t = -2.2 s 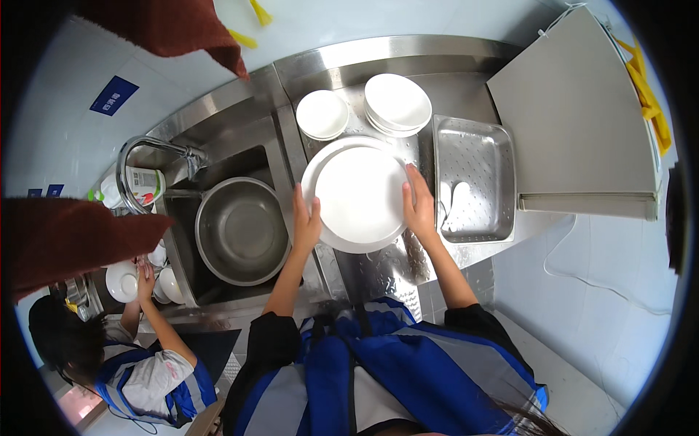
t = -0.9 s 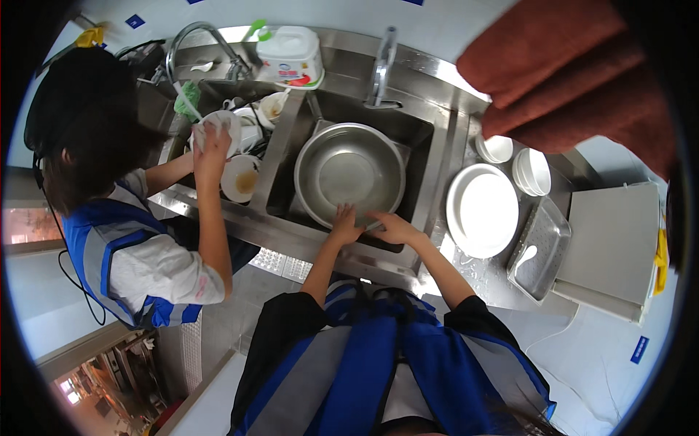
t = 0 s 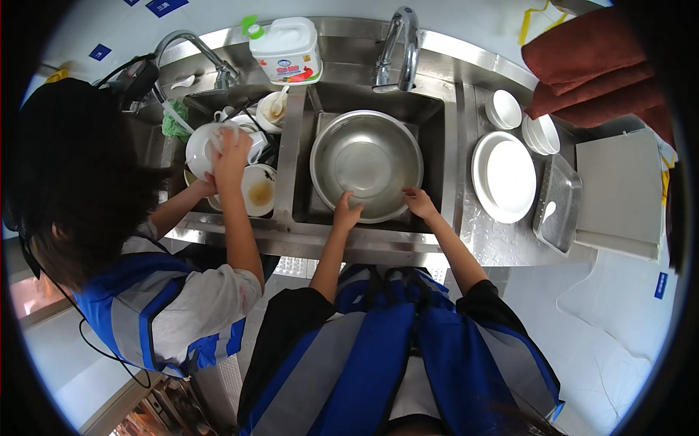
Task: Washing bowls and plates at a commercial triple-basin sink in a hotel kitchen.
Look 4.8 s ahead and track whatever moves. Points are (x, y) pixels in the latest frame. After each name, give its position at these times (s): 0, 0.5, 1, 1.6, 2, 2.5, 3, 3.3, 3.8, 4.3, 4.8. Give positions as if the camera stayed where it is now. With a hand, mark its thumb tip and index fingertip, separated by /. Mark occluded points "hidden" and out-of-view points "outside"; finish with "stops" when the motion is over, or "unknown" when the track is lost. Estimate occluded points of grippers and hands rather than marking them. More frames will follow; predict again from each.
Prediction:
white bowl: (210, 150) (210, 150) (210, 150) (210, 150) (210, 150) (363, 180) (365, 161) (371, 155) (361, 173) (366, 163) (370, 163)
left hand: (361, 204)/(352, 190) (348, 203)/(342, 192) (353, 207)/(350, 196) (350, 209)/(350, 201) (358, 212)/(359, 206) (362, 217)/(362, 211) (363, 186)/(364, 193) (360, 181)/(356, 176) (345, 185)/(339, 173) (352, 184)/(341, 173) (351, 183)/(347, 170)
right hand: (402, 198)/(403, 188) (397, 188)/(390, 189) (407, 195)/(400, 195) (406, 196)/(400, 196) (397, 189)/(397, 185) (372, 183)/(376, 174) (378, 166)/(374, 156) (383, 164)/(384, 161) (360, 174)/(370, 163) (372, 181)/(379, 178) (377, 170)/(385, 167)

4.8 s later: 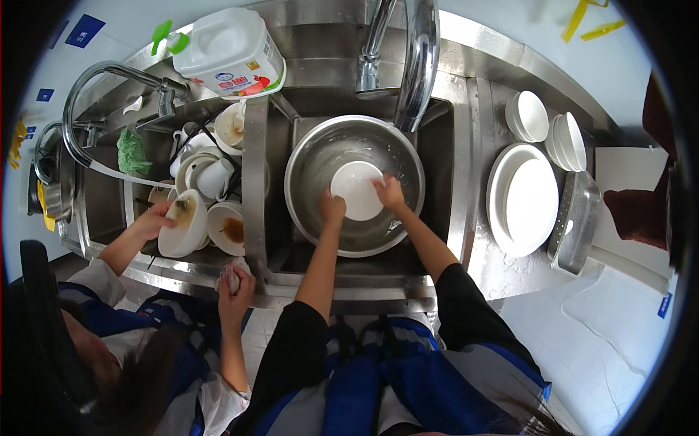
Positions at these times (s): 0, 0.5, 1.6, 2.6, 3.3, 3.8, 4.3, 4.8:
white bowl: (358, 191) (361, 187) (354, 187) (349, 191) (349, 188) (353, 191) (366, 176) (376, 188)
left hand: (339, 201)/(333, 185) (347, 195)/(337, 194) (337, 208)/(329, 178) (329, 206)/(323, 183) (326, 210)/(325, 175) (328, 212)/(332, 182) (322, 215)/(318, 190) (330, 220)/(326, 200)
right hand: (370, 183)/(379, 177) (379, 196)/(380, 172) (365, 188)/(380, 179) (364, 186)/(372, 182) (394, 166)/(387, 170) (370, 184)/(368, 180) (375, 206)/(365, 196) (359, 203)/(358, 192)

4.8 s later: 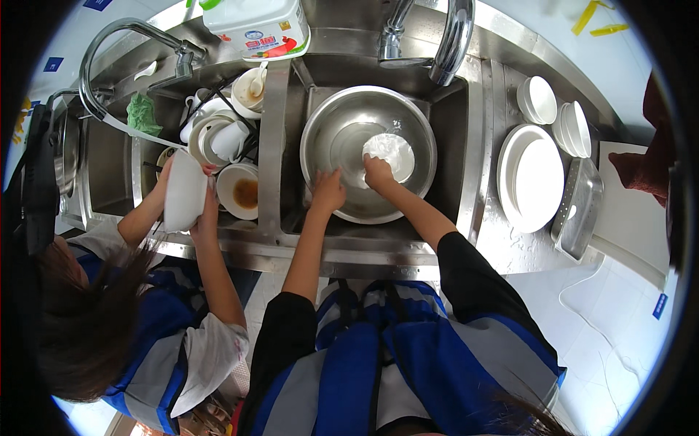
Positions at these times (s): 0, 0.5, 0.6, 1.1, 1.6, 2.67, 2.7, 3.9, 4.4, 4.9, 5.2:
white bowl: (389, 158) (380, 165) (380, 164) (367, 156) (369, 158) (379, 154) (379, 152) (530, 172) (599, 202) (589, 211) (589, 206)
stack of white plates: (531, 179) (531, 179) (531, 179) (531, 179) (531, 179) (531, 179) (531, 179) (531, 179) (531, 179) (506, 168) (509, 170)
left hand: (342, 187)/(338, 168) (352, 166)/(358, 171) (352, 161)/(361, 164) (344, 139)/(346, 150) (375, 142)/(350, 152) (363, 181)/(350, 162) (363, 177)/(354, 163) (489, 181)/(484, 167) (567, 162)/(557, 145) (486, 163)/(471, 135) (487, 164)/(473, 135)
right hand: (370, 173)/(370, 163) (392, 150)/(388, 150) (401, 151)/(393, 149) (391, 140)/(376, 140) (380, 132)/(365, 137) (402, 159)/(399, 135) (398, 160)/(397, 140) (532, 196)/(533, 167) (589, 222)/(592, 205) (581, 227)/(586, 211) (582, 222)/(585, 207)

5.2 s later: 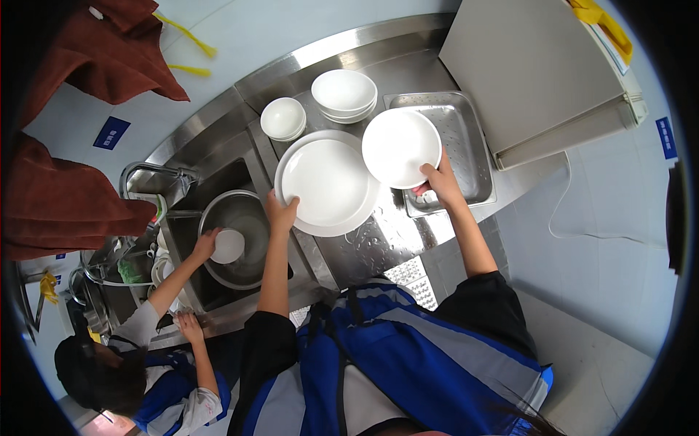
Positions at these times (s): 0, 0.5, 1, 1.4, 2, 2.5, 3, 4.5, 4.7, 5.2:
white bowl: (402, 148) (416, 145) (416, 140) (362, 88) (347, 94) (344, 90) (338, 91) stops
white bowl: (226, 245) (226, 245) (226, 245) (226, 245) (226, 245) (226, 245) (226, 245) (272, 246) (272, 246) (268, 237)
stack of white bowls: (344, 95) (344, 96) (344, 97) (326, 101) (350, 109) (346, 104) stops
left hand: (296, 199)/(272, 187) (323, 105)/(322, 104) (337, 115)/(336, 117) (336, 115)/(338, 120) (326, 107)/(311, 99) (295, 137)/(299, 129) (238, 264)/(240, 260) (234, 291)/(236, 286) (235, 286)/(238, 281) (275, 249)/(281, 245)
right hand: (425, 167)/(428, 145) (435, 167)/(440, 146) (435, 162)/(441, 143) (385, 104)/(385, 88) (374, 99)/(382, 86) (369, 94)/(376, 80) (219, 180)/(222, 180) (283, 240)/(285, 228) (279, 243)/(284, 235) (275, 238)/(280, 224)

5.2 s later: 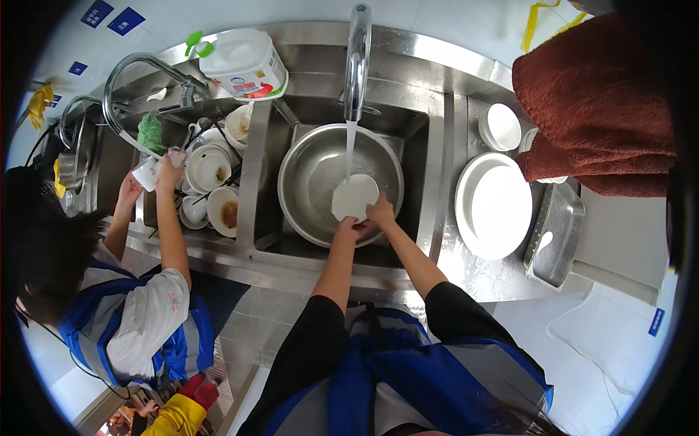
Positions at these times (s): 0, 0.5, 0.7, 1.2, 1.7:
white bowl: (355, 198) (345, 201) (343, 208) (346, 203) (357, 202)
left hand: (355, 214)/(358, 213) (334, 213)/(329, 202) (329, 215)/(330, 207) (331, 211)/(329, 201) (346, 213)/(341, 208)
right hand: (370, 206)/(379, 195) (357, 202)/(366, 193) (352, 196)/(355, 189) (359, 202)/(363, 195) (370, 201)/(370, 196)

